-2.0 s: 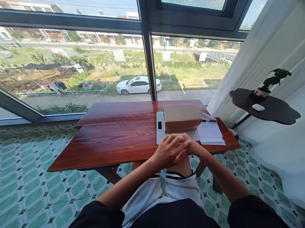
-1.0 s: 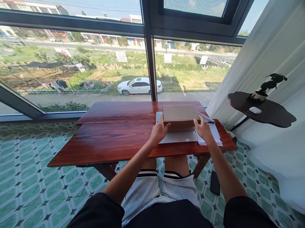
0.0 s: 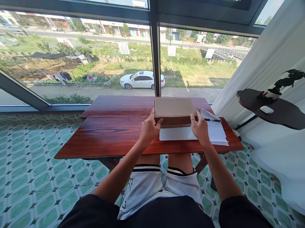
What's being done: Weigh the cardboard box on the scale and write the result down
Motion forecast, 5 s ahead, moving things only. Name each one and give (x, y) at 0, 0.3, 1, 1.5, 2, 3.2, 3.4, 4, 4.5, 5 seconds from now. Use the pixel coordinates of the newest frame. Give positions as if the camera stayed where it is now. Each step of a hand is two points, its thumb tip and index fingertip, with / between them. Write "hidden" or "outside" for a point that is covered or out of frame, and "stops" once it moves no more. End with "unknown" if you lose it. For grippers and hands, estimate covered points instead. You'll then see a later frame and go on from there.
brown cardboard box: (175, 111) (159, 112) (132, 121) (133, 124) (134, 123) (132, 121) stops
left hand: (161, 119)/(153, 108) (142, 118)/(135, 110) (106, 127)/(105, 121) (108, 130)/(107, 124) (110, 130)/(108, 124) (115, 126)/(109, 114) (140, 126)/(142, 116) (210, 148)/(219, 146) (220, 143)/(224, 138) (227, 140)/(221, 141)
right hand: (192, 115)/(195, 110) (176, 117)/(180, 111) (147, 127)/(154, 118) (147, 130)/(152, 121) (147, 130)/(153, 121) (172, 122)/(171, 117) (190, 119)/(188, 116) (216, 121)/(214, 119) (217, 122)/(213, 120) (217, 122)/(216, 122)

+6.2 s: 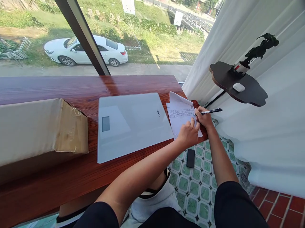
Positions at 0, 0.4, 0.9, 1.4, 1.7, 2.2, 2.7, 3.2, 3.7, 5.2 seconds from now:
black pen: (210, 111) (208, 112) (208, 112) (209, 111) (209, 111) (210, 111) (213, 111) (189, 105) (186, 109) (186, 109)
left hand: (196, 133)/(197, 125) (196, 133)/(197, 125) (196, 132)/(196, 125) (195, 133)/(196, 125) (195, 133)/(196, 125) (195, 132)/(196, 125) (196, 132)/(196, 126) (196, 132)/(197, 127) (199, 137)/(200, 134) outside
right hand: (194, 109)/(197, 114) (194, 108)/(196, 114) (195, 109)/(196, 114) (195, 109)/(196, 114) (196, 108)/(197, 114) (195, 108)/(197, 114) (200, 105)/(199, 111) (195, 107)/(196, 103) (194, 107)/(192, 107) (206, 100)/(201, 107)

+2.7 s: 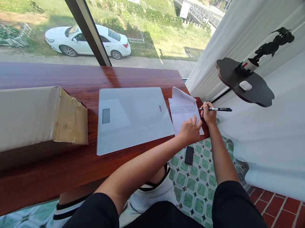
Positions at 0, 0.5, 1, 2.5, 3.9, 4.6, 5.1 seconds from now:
brown cardboard box: (38, 125) (38, 125) (38, 125) (38, 125) outside (9, 130) outside
black pen: (217, 109) (191, 102) (188, 105) stops
left hand: (197, 130)/(198, 123) (197, 130)/(198, 125) (200, 135)/(201, 132) outside unknown
right hand: (203, 102)/(202, 109) (198, 105)/(199, 100) (196, 104)/(195, 104) (210, 98)/(203, 104) (41, 135)/(83, 115) (42, 130)/(65, 114) outside/(58, 109)

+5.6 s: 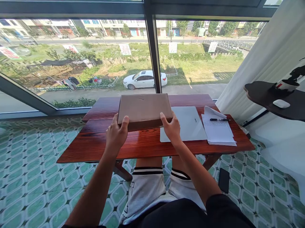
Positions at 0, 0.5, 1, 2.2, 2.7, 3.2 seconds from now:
brown cardboard box: (145, 111) (166, 108) (184, 105) (187, 111) stops
left hand: (126, 116)/(122, 114) (150, 112)/(145, 110) (169, 109)/(164, 107) (175, 112)/(169, 111) (174, 113)/(169, 111) (165, 112)/(163, 108)
right hand: (161, 113)/(165, 110) (181, 111)/(183, 108) (206, 107)/(201, 107) (211, 111)/(204, 116) unknown

